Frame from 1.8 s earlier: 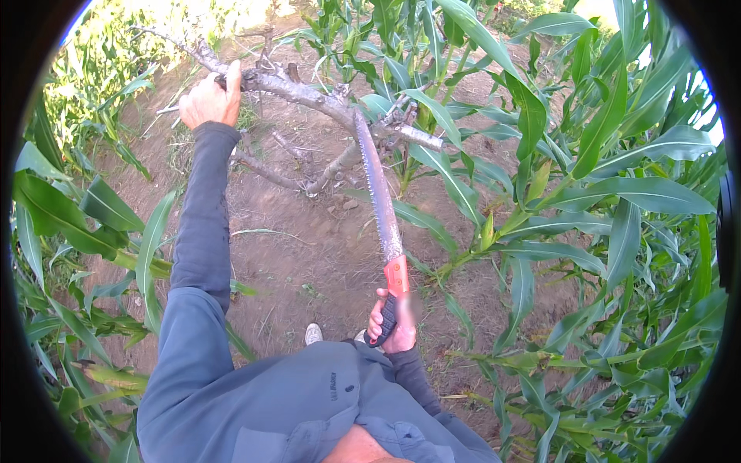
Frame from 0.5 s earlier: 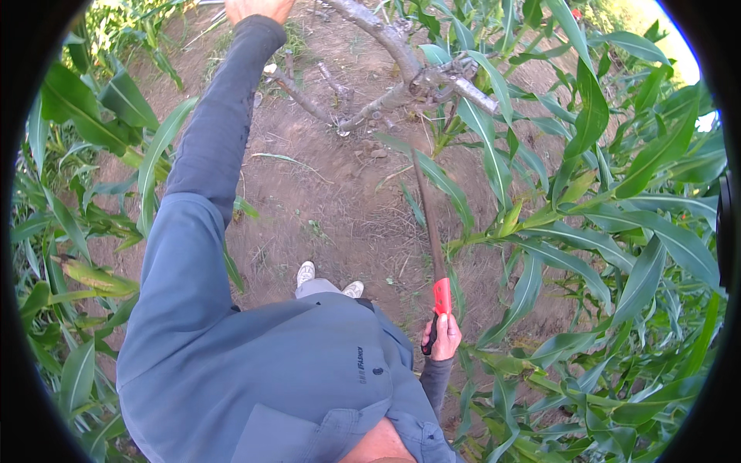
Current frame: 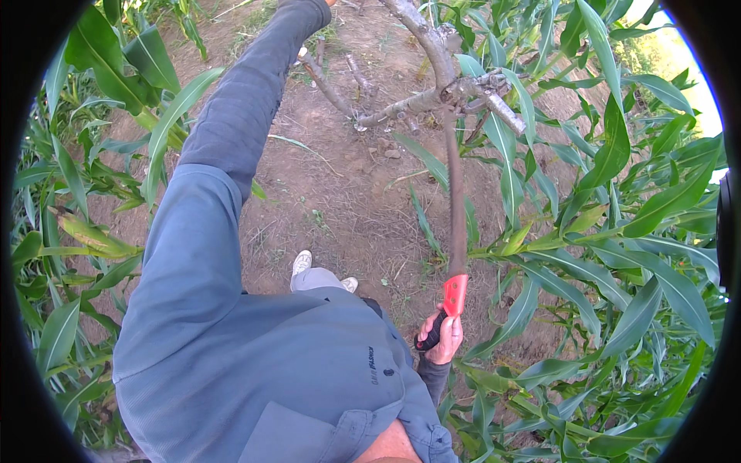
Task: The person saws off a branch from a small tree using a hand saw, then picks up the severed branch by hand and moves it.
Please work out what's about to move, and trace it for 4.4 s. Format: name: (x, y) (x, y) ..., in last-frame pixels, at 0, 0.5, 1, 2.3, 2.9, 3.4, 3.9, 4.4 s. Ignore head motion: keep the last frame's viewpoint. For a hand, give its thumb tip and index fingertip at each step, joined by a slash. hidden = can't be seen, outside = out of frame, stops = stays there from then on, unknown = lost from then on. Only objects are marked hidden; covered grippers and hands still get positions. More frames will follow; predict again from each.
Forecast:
curved hand saw with red and black handle: (457, 249) (470, 205) (466, 144) (448, 111) (443, 124) (435, 134) (437, 142) (430, 160)
right hand: (454, 317)/(442, 305) (469, 276)/(446, 258) (470, 199)/(441, 185) (447, 144)/(416, 135) (440, 162)/(407, 159) (429, 177)/(395, 176) (430, 184)/(395, 185) (425, 207)/(385, 207)

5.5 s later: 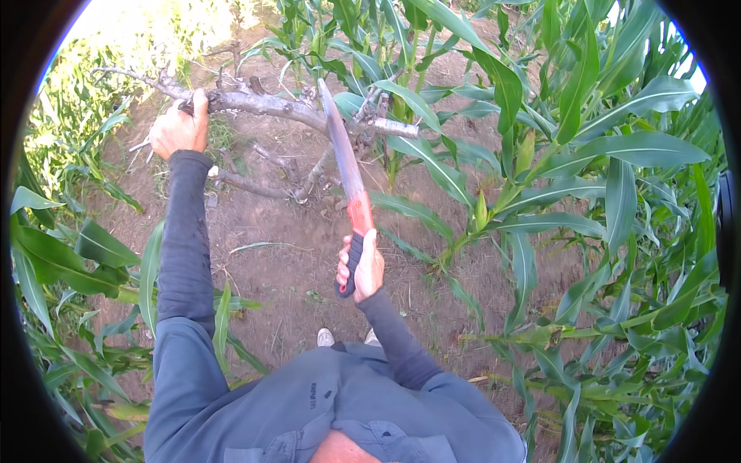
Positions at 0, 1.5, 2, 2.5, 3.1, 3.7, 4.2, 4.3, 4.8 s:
curved hand saw with red and black handle: (355, 192) (349, 219) (351, 214) (350, 210) (359, 215) (346, 160) (348, 177) (343, 138) (337, 130)
right hand: (374, 227)/(346, 237) (361, 247)/(335, 265) (364, 242)/(338, 259) (368, 238)/(340, 254) (376, 266)/(350, 276) (370, 191)/(346, 206) (373, 211)/(350, 230) (363, 168)/(343, 189) (359, 154)/(339, 176)

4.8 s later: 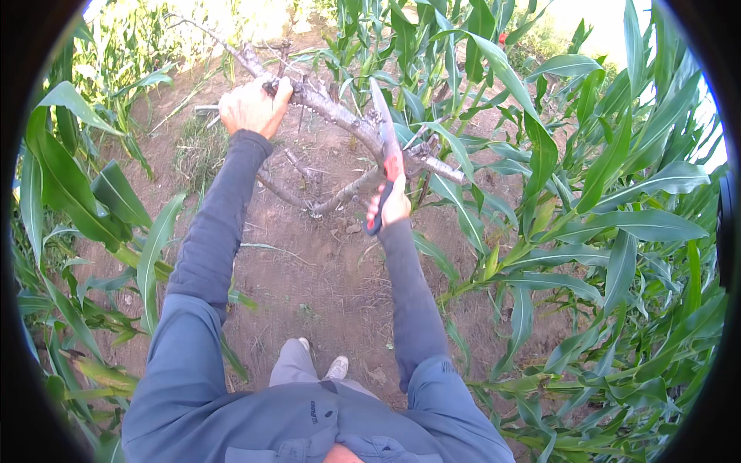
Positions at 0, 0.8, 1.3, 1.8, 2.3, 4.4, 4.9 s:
curved hand saw with red and black handle: (391, 156) (388, 222) (395, 214) (397, 213) (390, 210) (373, 251) (369, 213)
left hand: (285, 85)/(269, 92) (277, 85)/(259, 91) (284, 84)/(269, 92) (283, 87)/(269, 95) (284, 89)/(267, 95) (267, 94)/(241, 115) (274, 93)/(245, 116)
right hand: (406, 183)/(381, 199) (401, 259)/(372, 273) (408, 248)/(379, 263) (411, 245)/(386, 260) (405, 242)/(380, 254) (371, 254)/(348, 263) (373, 254)/(348, 266)

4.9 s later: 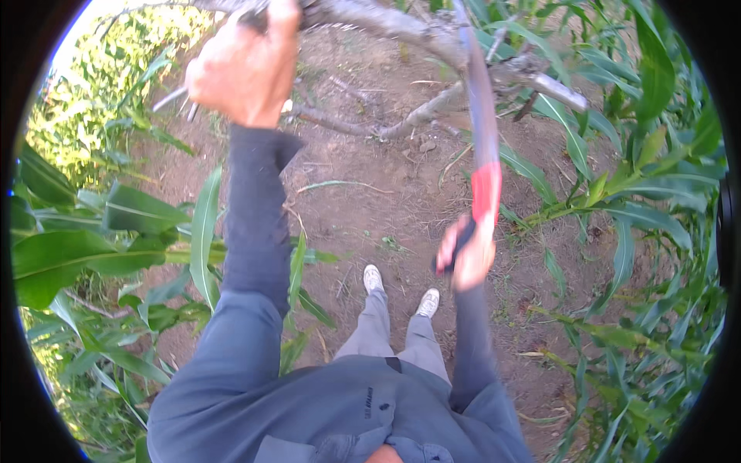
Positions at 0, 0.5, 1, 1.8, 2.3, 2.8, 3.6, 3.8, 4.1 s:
curved hand saw with red and black handle: (486, 150) (492, 146) (608, 193) (500, 318) (504, 333) (499, 315) (495, 324) (494, 326) (496, 314)
left hand: outside/(276, 41) outside/(273, 42) outside (329, 2)/outside (345, 286)/(347, 297) (344, 320)/(348, 326) (352, 336)/(354, 334) (352, 322)/(354, 320) (354, 302)/(356, 304)
right hand: (497, 208)/(463, 222) (504, 198)/(467, 215) (588, 270)/(550, 251) (495, 340)/(506, 338) (496, 348)/(501, 352) (494, 332)/(499, 335) (495, 353)/(503, 351) (494, 345)/(501, 344) (492, 338)/(500, 337)

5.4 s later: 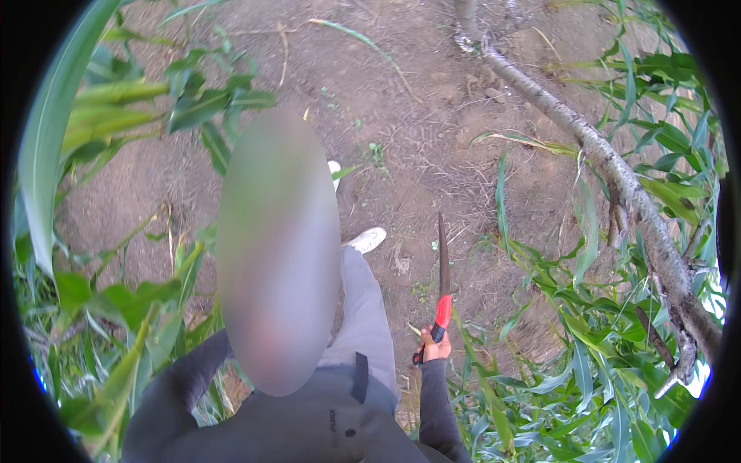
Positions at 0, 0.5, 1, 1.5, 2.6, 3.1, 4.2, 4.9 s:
curved hand saw with red and black handle: (445, 296) (461, 248) (487, 209) (481, 134) (503, 107) (506, 113) (512, 109) (496, 110)
left hand: (269, 366)/(277, 365) (310, 273)/(314, 261) unknown
right hand: (423, 331)/(431, 329) (447, 287)/(445, 288) (482, 248)/(463, 237) (473, 158)/(460, 141) (487, 124)/(477, 113) (493, 129)/(483, 115) (496, 127)/(487, 115) (478, 128)/(465, 116)

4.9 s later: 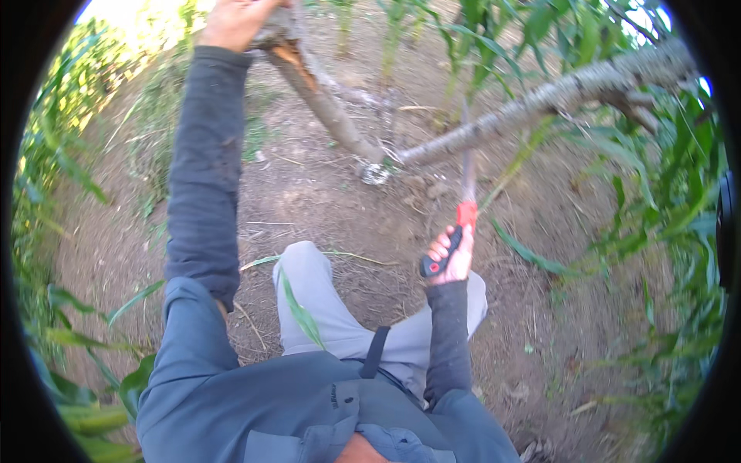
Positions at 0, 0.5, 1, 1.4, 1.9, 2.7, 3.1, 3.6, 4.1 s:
curved hand saw with red and black handle: (468, 194) (467, 215) (470, 198) (466, 212) (470, 184) (459, 241) (463, 234) (450, 254) (452, 247)
right hand: (473, 227)/(452, 231) (467, 242)/(446, 248) (471, 219)/(451, 225) (465, 239)/(442, 245) (474, 202)/(454, 208) (453, 277)/(435, 281) (462, 269)/(442, 262) (446, 284)/(423, 290) (450, 278)/(426, 285)

